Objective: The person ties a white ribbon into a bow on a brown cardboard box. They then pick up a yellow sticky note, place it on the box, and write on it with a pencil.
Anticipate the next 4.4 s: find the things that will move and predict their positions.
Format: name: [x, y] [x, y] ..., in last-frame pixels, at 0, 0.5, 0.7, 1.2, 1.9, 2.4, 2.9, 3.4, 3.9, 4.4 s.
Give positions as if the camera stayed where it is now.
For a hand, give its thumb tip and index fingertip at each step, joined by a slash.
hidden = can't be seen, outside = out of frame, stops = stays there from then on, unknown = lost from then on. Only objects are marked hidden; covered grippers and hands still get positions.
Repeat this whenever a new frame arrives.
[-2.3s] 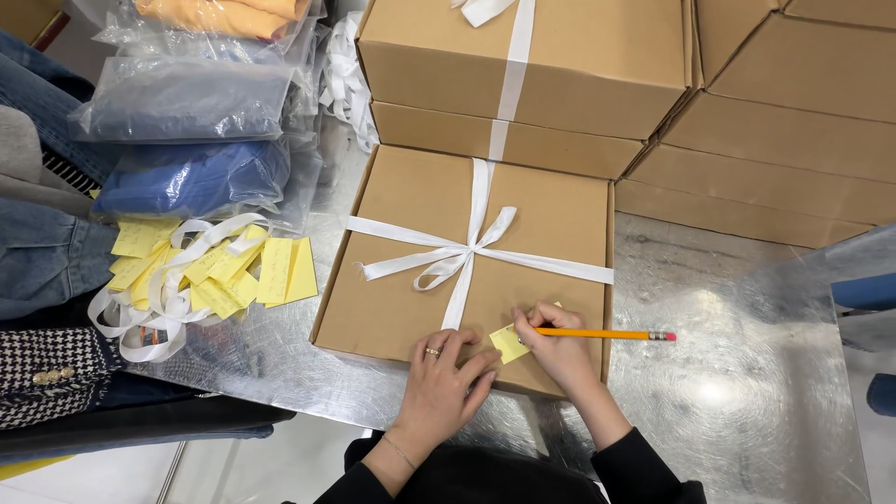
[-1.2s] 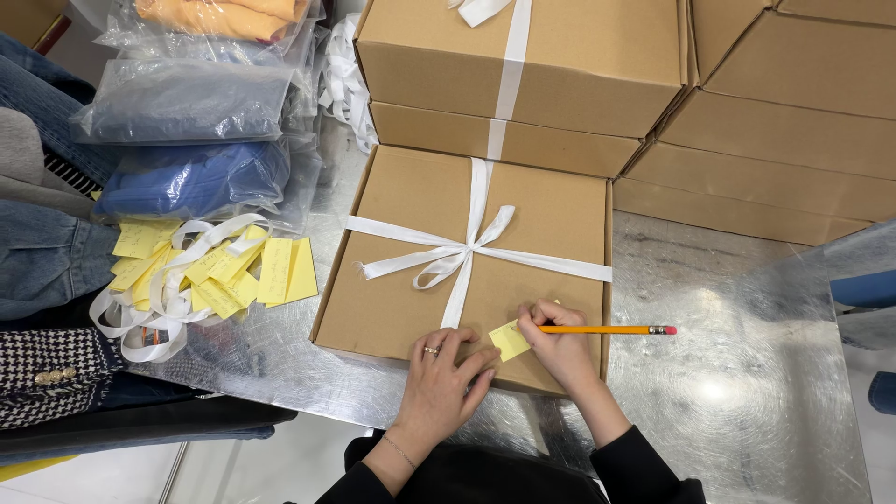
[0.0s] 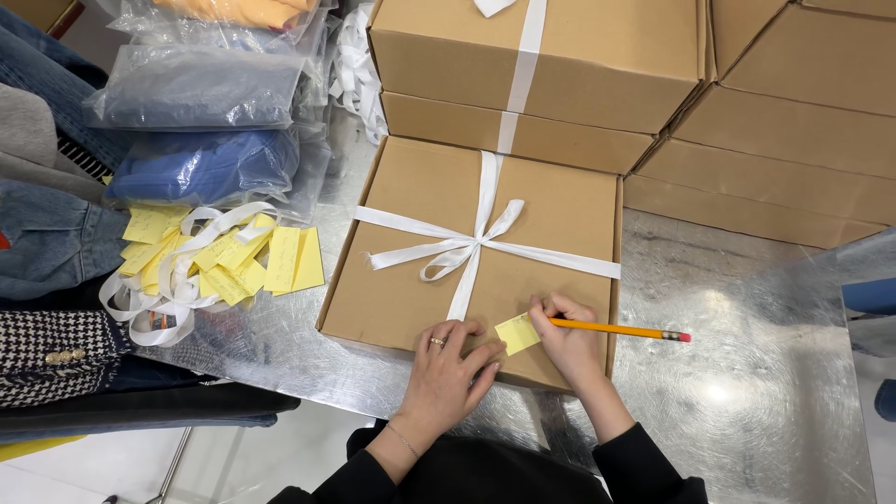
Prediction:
orange pencil with pink eraser: [610, 329] [606, 331] [608, 332] [607, 332] [636, 333] [627, 331] stops
left hand: [495, 363]/[499, 350] [496, 362]/[500, 350] [495, 363]/[499, 350] [495, 362]/[499, 350] [496, 355]/[491, 347] [525, 353]/[533, 331] stops
right hand: [534, 301]/[557, 329] [534, 301]/[558, 328] [534, 302]/[558, 328] [532, 302]/[555, 330] [553, 291]/[569, 318] [540, 300]/[565, 327] stops

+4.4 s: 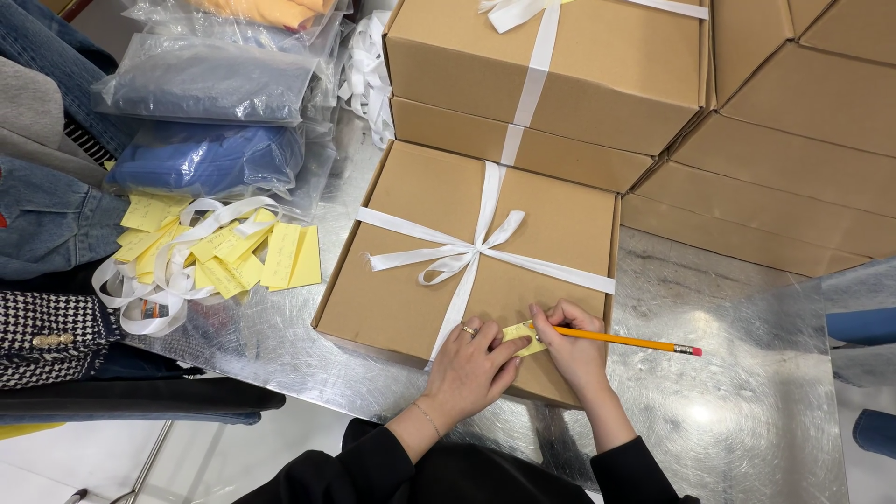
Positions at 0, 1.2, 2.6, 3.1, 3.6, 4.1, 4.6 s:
orange pencil with pink eraser: [616, 339] [614, 339] [624, 338] [623, 340] [627, 341] [624, 339] [636, 343]
right hand: [533, 309]/[557, 336] [536, 309]/[560, 337] [546, 309]/[557, 337] [549, 308]/[558, 335] [555, 306]/[562, 334] stops

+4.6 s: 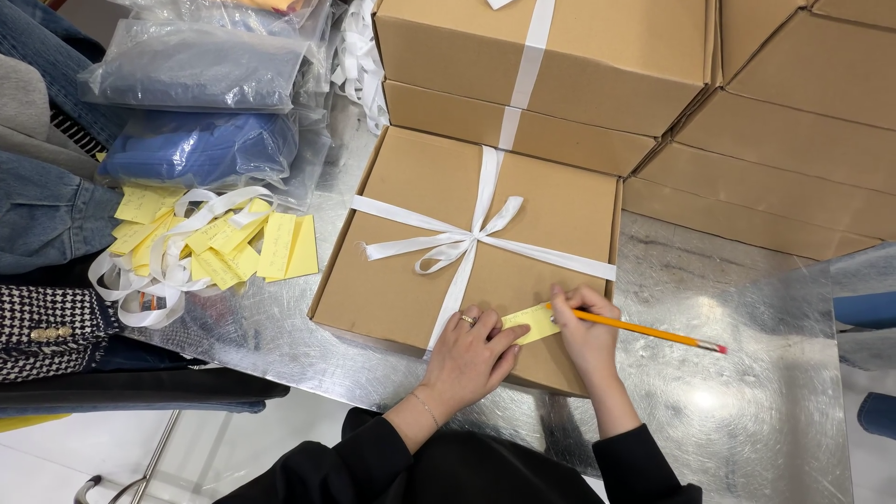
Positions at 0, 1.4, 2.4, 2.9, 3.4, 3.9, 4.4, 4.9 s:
orange pencil with pink eraser: [638, 329] [642, 322] [641, 324] [635, 342] [585, 367] [600, 346] [590, 340] [590, 341]
left hand: [518, 346]/[523, 332] [518, 345]/[523, 334] [517, 345]/[522, 333] [514, 340]/[521, 321] [503, 354]/[510, 344] [496, 354]/[506, 344] stops
right hand: [557, 290]/[563, 317] [568, 293]/[575, 318] [570, 291]/[579, 319] [560, 288]/[562, 314] [523, 307]/[533, 302] [514, 312]/[538, 340] stops

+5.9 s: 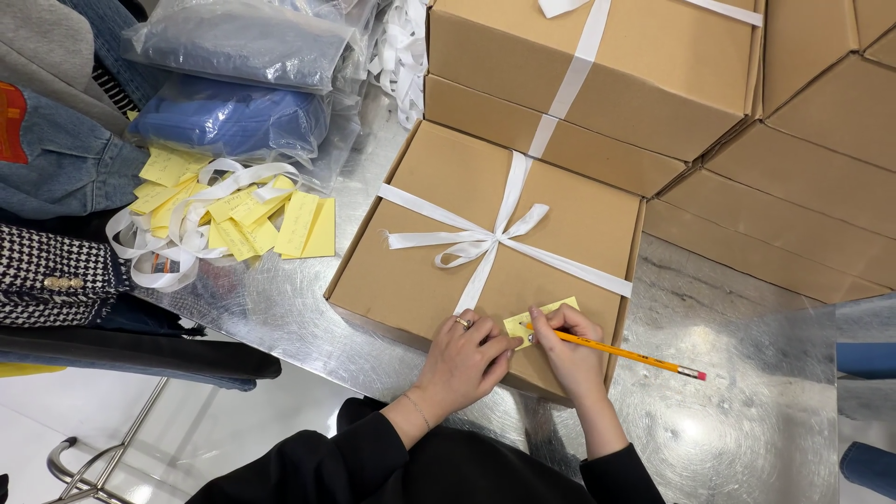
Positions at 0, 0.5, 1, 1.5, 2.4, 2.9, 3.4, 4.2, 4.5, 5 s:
orange pencil with pink eraser: [619, 351] [610, 349] [611, 349] [615, 351] [650, 368] [625, 367] [619, 352] stops
left hand: [510, 350]/[514, 348] [508, 351]/[512, 349] [509, 351]/[513, 349] [509, 349]/[513, 348] [509, 350]/[511, 348] [520, 343]/[519, 320] stops
right hand: [534, 311]/[542, 336] [532, 314]/[540, 340] [535, 313]/[543, 340] [540, 313]/[547, 341] [590, 296]/[591, 328] [547, 309]/[557, 327] [540, 311]/[547, 335] [546, 312]/[551, 339] stops

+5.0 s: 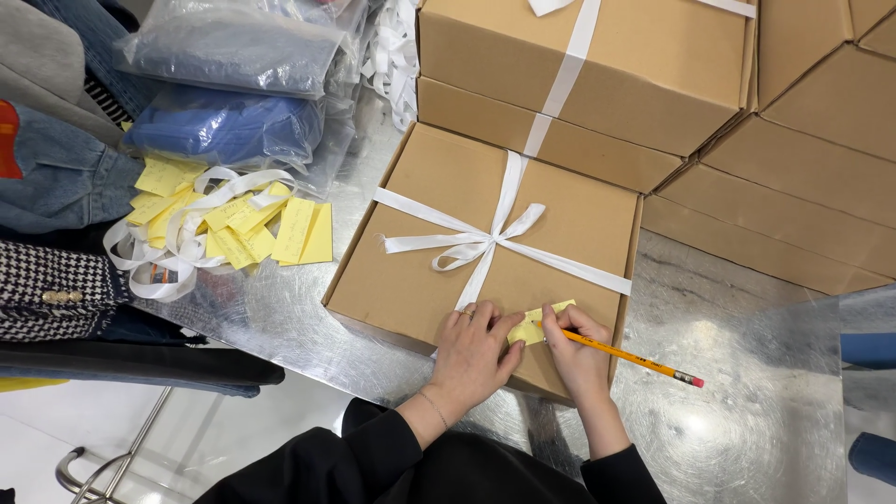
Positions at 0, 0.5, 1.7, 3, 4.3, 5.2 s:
orange pencil with pink eraser: [619, 353] [622, 354] [631, 344] [630, 347] [680, 297] [694, 236]
yellow sticky note: [540, 323] [540, 323] [540, 323] [540, 323] [550, 344] [553, 277]
left hand: [519, 344]/[521, 319] [519, 344]/[521, 319] [518, 343]/[521, 319] [517, 343]/[520, 317] [517, 353]/[506, 324] [516, 291]/[504, 265]
right hand: [548, 310]/[555, 340] [550, 311]/[556, 340] [555, 309]/[560, 337] [559, 305]/[564, 335] [656, 313]/[660, 330] [601, 276]/[597, 267]

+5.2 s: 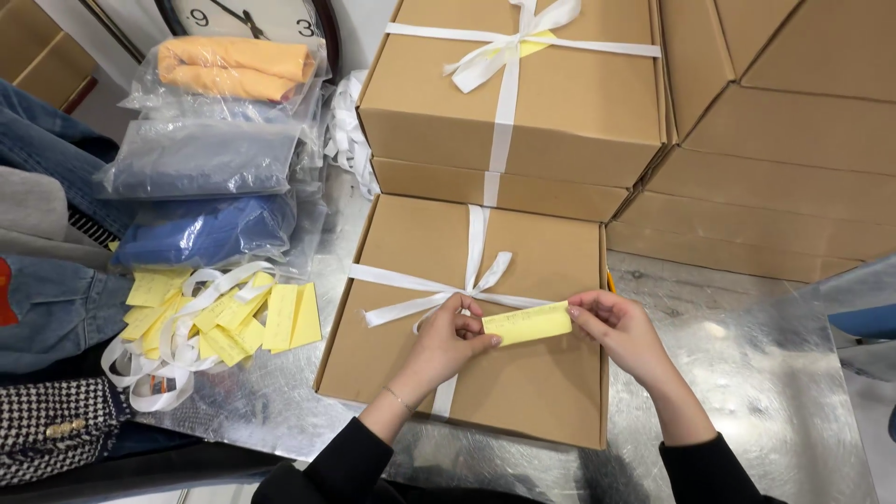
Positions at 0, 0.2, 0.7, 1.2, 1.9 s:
yellow sticky note: [528, 323] [519, 282] [559, 275] [539, 285] [486, 299]
left hand: [495, 344]/[480, 319] [491, 301]/[475, 281] [490, 271]/[472, 258] [471, 301]/[459, 295] [465, 302]/[459, 294]
right hand: [573, 313]/[569, 305] [582, 273]/[577, 268] [595, 267]/[595, 258] [573, 272]/[571, 264] [498, 287]/[500, 288]

